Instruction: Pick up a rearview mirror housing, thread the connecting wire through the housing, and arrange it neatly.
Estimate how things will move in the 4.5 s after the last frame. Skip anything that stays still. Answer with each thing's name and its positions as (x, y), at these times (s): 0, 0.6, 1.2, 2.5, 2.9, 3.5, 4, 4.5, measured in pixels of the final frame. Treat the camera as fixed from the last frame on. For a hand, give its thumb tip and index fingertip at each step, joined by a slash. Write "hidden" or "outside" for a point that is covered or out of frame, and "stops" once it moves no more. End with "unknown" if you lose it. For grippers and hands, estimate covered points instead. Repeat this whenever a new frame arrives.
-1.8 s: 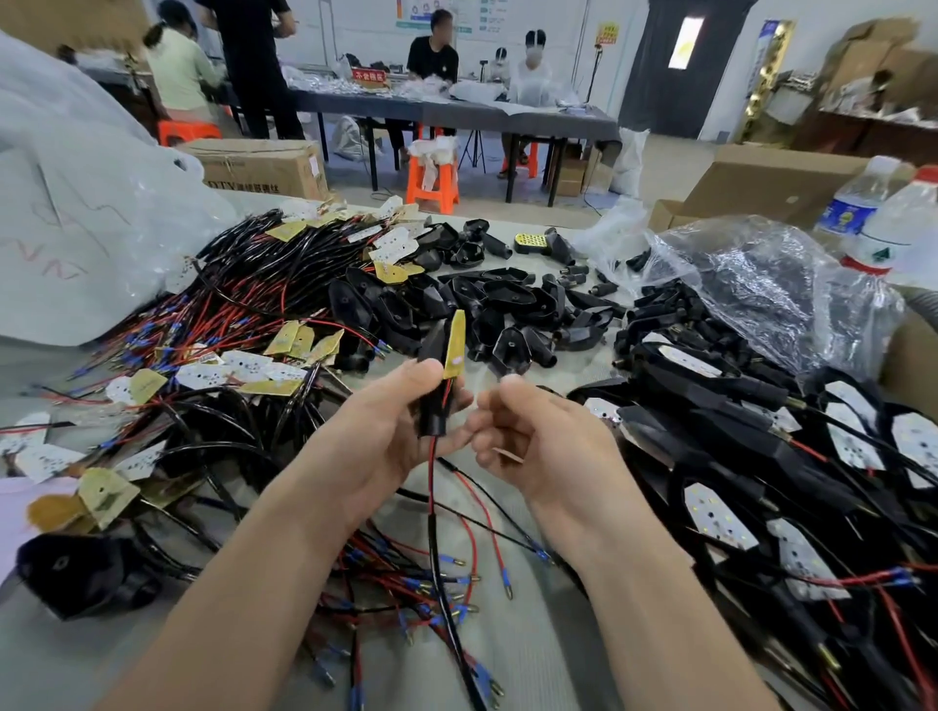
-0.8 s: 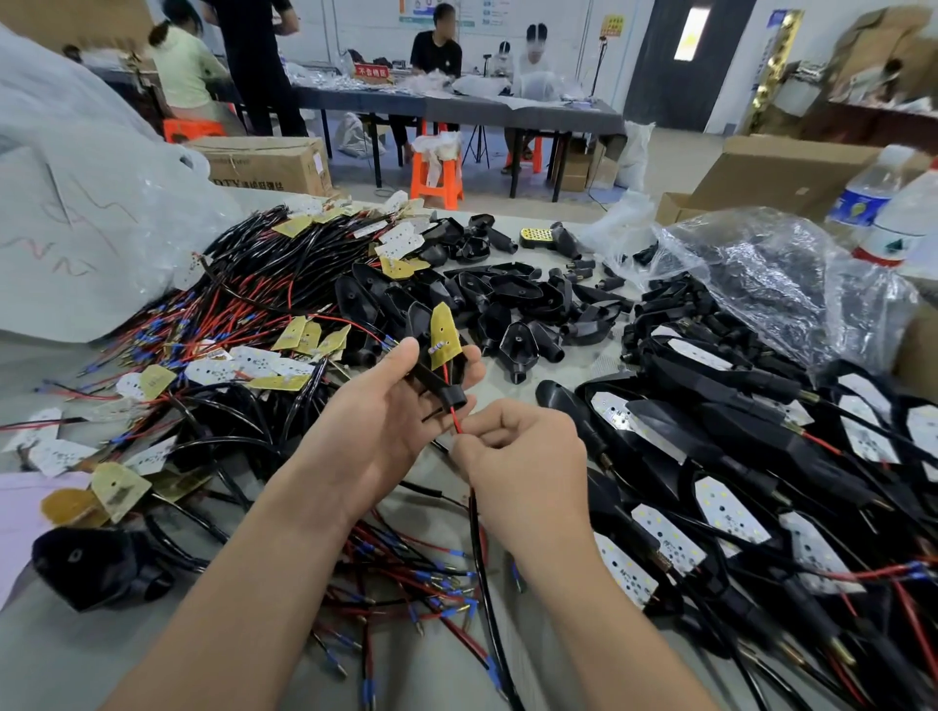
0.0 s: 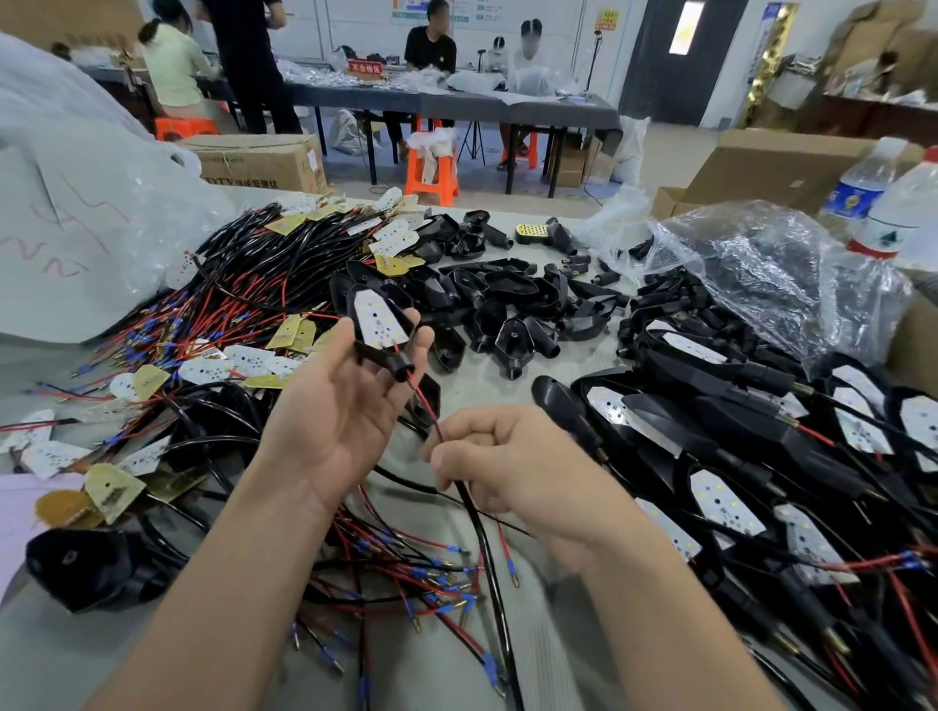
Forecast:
black mirror housing: (372, 320) (738, 399) (700, 439) (703, 364) (562, 430) hidden hidden hidden
connecting wire with LED board: (481, 542) (487, 380) (497, 399) (520, 349) (443, 458) (466, 513) (454, 539) (451, 507)
black mirror housing: hidden hidden hidden (413, 391) (413, 391) (413, 391) (413, 405) (414, 414)
left hand: (355, 314)/(411, 310) (451, 398)/(470, 397) (482, 413)/(501, 401) (330, 346)/(342, 336) (335, 326)/(341, 328) (418, 358)/(434, 361) (444, 377)/(445, 386) (405, 383)/(402, 382)
right hand: (433, 461)/(426, 460) (574, 351)/(566, 345) (532, 383)/(525, 366) (680, 350)/(695, 328) (536, 413)/(528, 411) (429, 445)/(416, 416) (437, 436)/(412, 453) (429, 434)/(401, 415)

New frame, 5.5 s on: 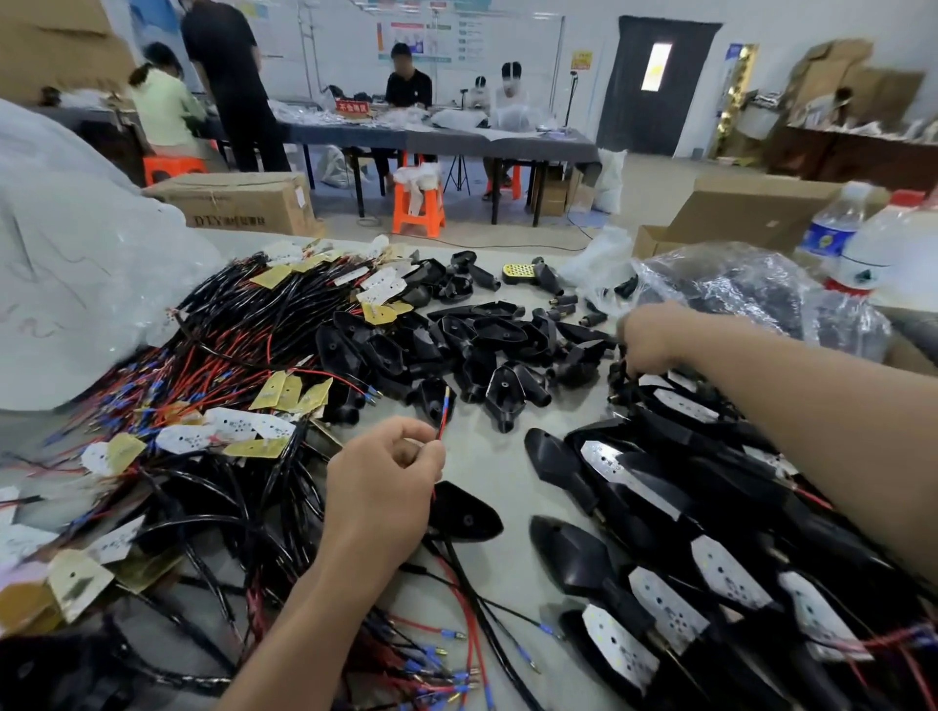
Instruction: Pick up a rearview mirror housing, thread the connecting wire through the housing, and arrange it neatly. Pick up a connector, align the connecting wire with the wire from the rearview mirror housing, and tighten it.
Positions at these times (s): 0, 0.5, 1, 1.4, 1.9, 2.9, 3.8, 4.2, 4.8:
connecting wire with LED board: (476, 608) (478, 613) (491, 621) (483, 654) (469, 680) (456, 669) (472, 640) (479, 646) (499, 647)
black tubular connector: hidden hidden hidden (525, 434) (536, 442) (543, 442) (543, 440) (521, 455) (511, 467)
left hand: (436, 442)/(440, 446) (438, 442)/(441, 441) (441, 439)/(442, 444) (469, 465)/(467, 472) (484, 480)/(485, 476) (474, 477)/(488, 468) (503, 493)/(497, 486) (523, 484)/(511, 472) (494, 496)/(496, 492)
right hand: (636, 348)/(633, 349) (609, 367)/(607, 375) (578, 337)/(575, 350) (549, 417)/(536, 412) (538, 431)/(556, 427) (543, 435)/(557, 419) (543, 439)/(547, 420) (507, 464)/(511, 443) (506, 464)/(507, 446)

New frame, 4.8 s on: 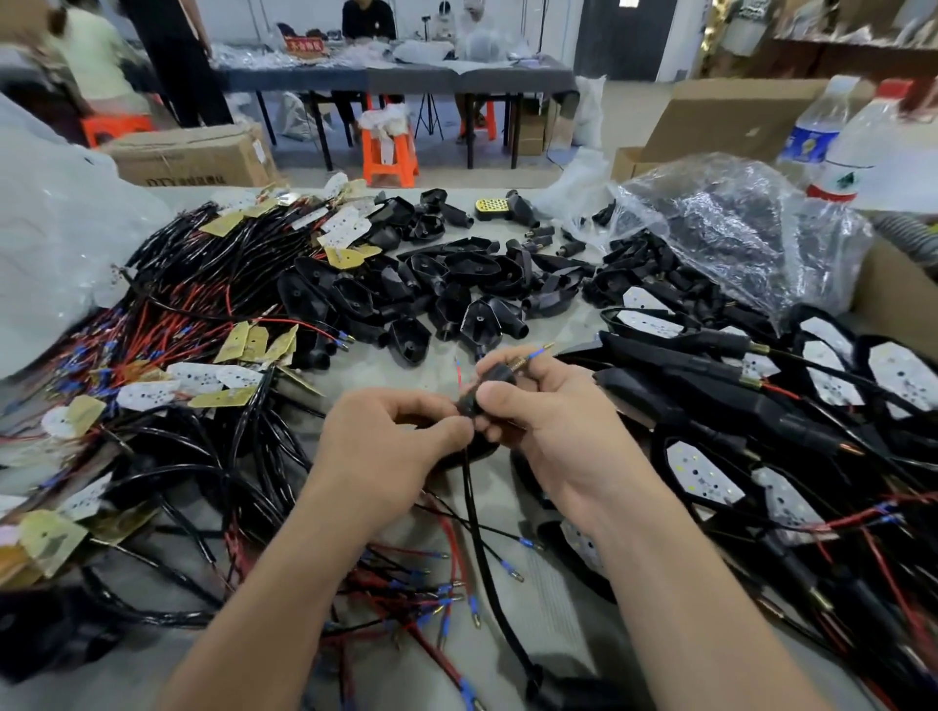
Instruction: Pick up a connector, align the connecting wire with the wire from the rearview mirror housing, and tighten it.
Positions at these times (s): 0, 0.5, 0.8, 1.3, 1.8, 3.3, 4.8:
black mirror housing: (575, 692) (565, 699) (559, 704) (558, 691) (550, 690) hidden (429, 624)
connecting wire with LED board: (481, 564) (440, 598) (478, 581) (495, 551) (488, 560) (472, 579) (414, 535)
black tubular connector: (484, 393) (473, 419) (488, 396) (494, 386) (490, 391) (488, 395) (478, 404)
left hand: (469, 425)/(469, 419) (434, 382)/(456, 374) (412, 378)/(431, 393) (439, 410)/(443, 413) (443, 392)/(443, 383) (467, 411)/(479, 407) (482, 418)/(502, 396)
right hand: (478, 391)/(477, 372) (483, 380)/(457, 404) (512, 365)/(479, 378) (522, 358)/(487, 365) (518, 360)/(482, 369) (507, 354)/(487, 366) (490, 373)/(477, 384)

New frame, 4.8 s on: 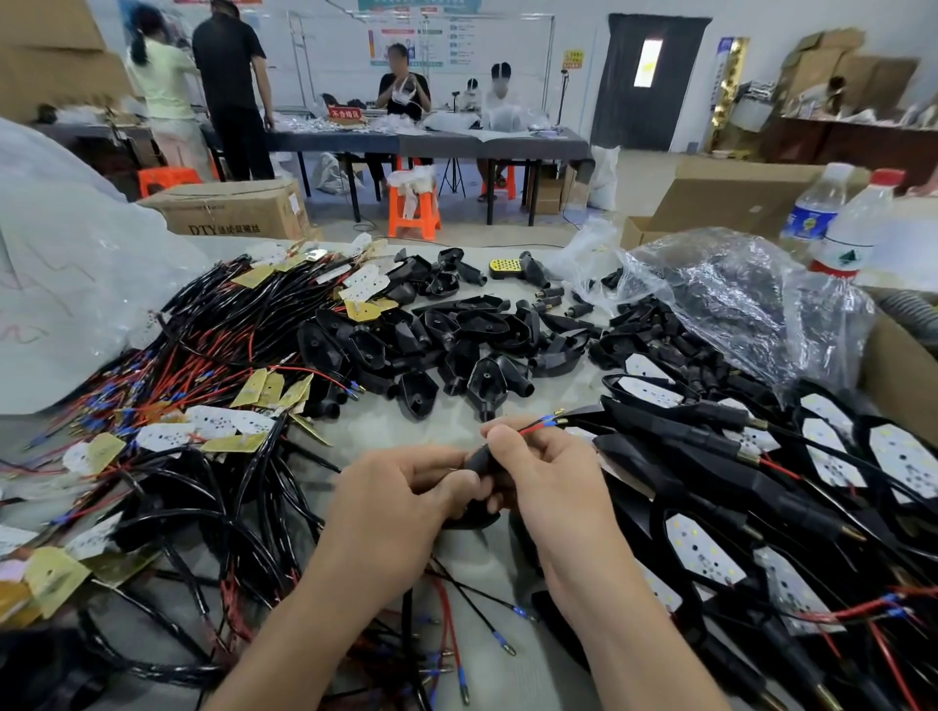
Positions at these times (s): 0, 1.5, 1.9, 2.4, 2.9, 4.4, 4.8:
black mirror housing: (415, 692) (451, 604) (456, 491) (427, 484) (416, 462) stops
connecting wire with LED board: (407, 594) (509, 411) (598, 387) (582, 402) (584, 420) (586, 427) (575, 426)
black tubular connector: (479, 462) (487, 468) (537, 423) (507, 448) (503, 446) (493, 446) (490, 456)
left hand: (481, 477)/(501, 457) (481, 486)/(499, 509) (460, 488)/(478, 461) (448, 458)/(460, 461) (407, 421)/(429, 435) (450, 448)/(445, 432) (461, 460)/(459, 440)
right hand: (492, 432)/(479, 443) (490, 444)/(475, 449) (562, 395)/(553, 404) (522, 410)/(526, 432) (515, 405)/(528, 437) (505, 422)/(518, 459) (485, 429)/(494, 460)

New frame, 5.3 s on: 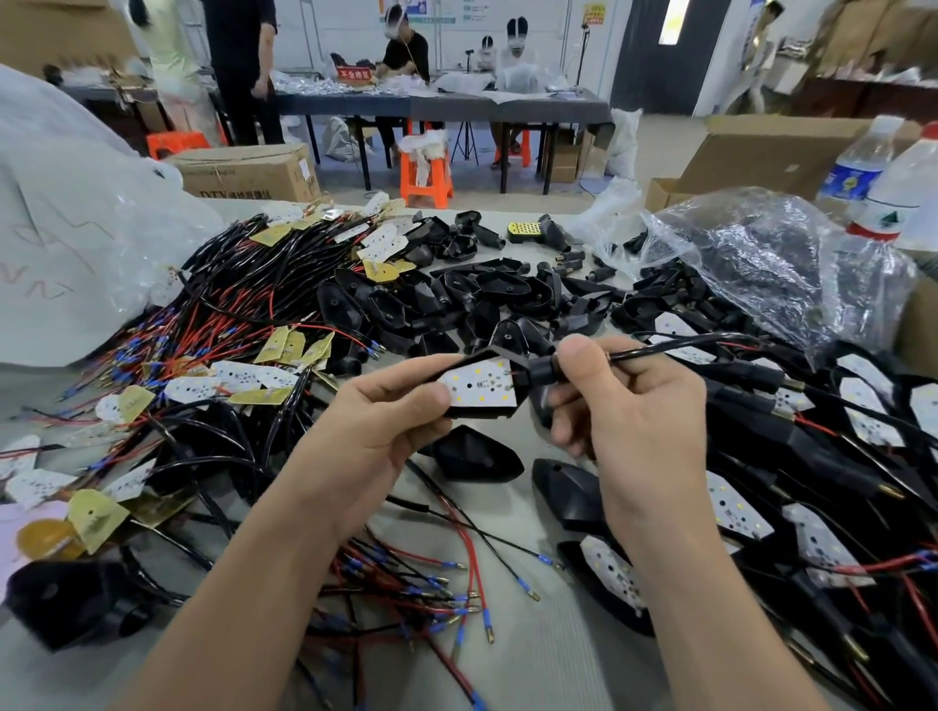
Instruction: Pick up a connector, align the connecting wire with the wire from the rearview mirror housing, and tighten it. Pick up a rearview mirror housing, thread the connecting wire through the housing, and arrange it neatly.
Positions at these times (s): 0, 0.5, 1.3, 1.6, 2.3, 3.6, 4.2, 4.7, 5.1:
black mirror housing: (481, 386) (495, 410) (574, 323) (701, 362) hidden hidden hidden hidden hidden
black tubular connector: (551, 368) (558, 379) (642, 314) (805, 394) hidden hidden hidden hidden hidden
black mirror housing: (475, 456) (475, 456) (475, 456) (475, 456) (475, 456) (475, 456) (447, 500) (416, 511) (416, 511)
black mirror housing: hidden hidden (502, 334) (502, 334) (529, 318) (443, 406) (461, 437) stops
connecting wire with LED board: hidden hidden hidden hidden hidden (322, 398) (347, 413) (424, 238) (563, 305)
left hand: (457, 399)/(466, 365) (480, 433)/(502, 393) (428, 396)/(426, 372) (449, 413)/(438, 385) (516, 327)/(498, 323) (304, 372)/(317, 368) (314, 337)/(310, 333) (329, 142)/(334, 148) (418, 497)/(443, 446)
right hand: (563, 337)/(560, 368) (585, 333)/(610, 390) (671, 335)/(635, 305) (812, 408)/(802, 371) (570, 336)/(558, 345) (436, 425)/(412, 386) (434, 510)/(407, 471) (382, 349)/(353, 370) (507, 410)/(501, 402)

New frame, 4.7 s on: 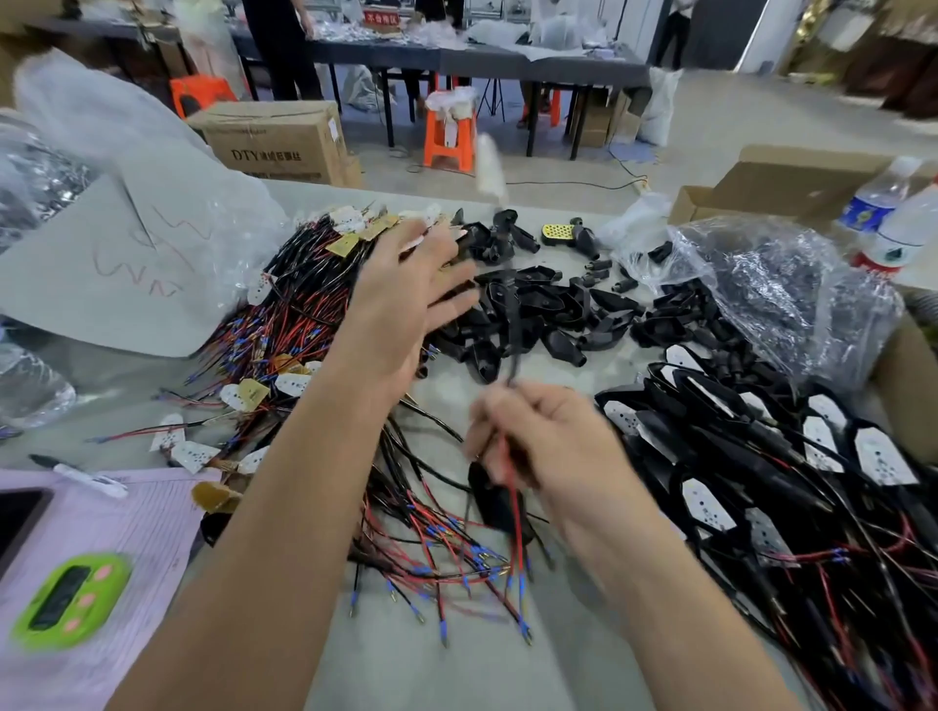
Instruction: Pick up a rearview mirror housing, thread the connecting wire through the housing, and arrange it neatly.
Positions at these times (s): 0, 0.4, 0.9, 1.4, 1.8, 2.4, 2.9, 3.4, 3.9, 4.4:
black mirror housing: (491, 498) (491, 498) (495, 501) (498, 503) (514, 500) (509, 487) (517, 483) (506, 464) (479, 450) (441, 428)
connecting wire with LED board: (513, 330) (598, 358) (599, 374) (556, 382) (550, 357) (417, 464) (420, 433) (418, 440) (410, 431) (497, 448)
left hand: (440, 238)/(434, 227) (478, 482)/(498, 447) (527, 469)/(546, 478) (466, 524)/(487, 443) (513, 523)/(528, 474) (526, 503)/(505, 498) (544, 502)/(526, 462) (527, 471)/(520, 478) (453, 436)/(474, 430) (409, 417)/(430, 418)
right hand: (481, 400)/(466, 418) (551, 430)/(547, 426) (549, 418)/(543, 414) (545, 427)/(538, 429) (558, 425)/(548, 433) (517, 440)/(507, 440) (516, 419)/(508, 429) (521, 437)/(510, 441) (540, 472)/(529, 477) (649, 491)/(645, 508)

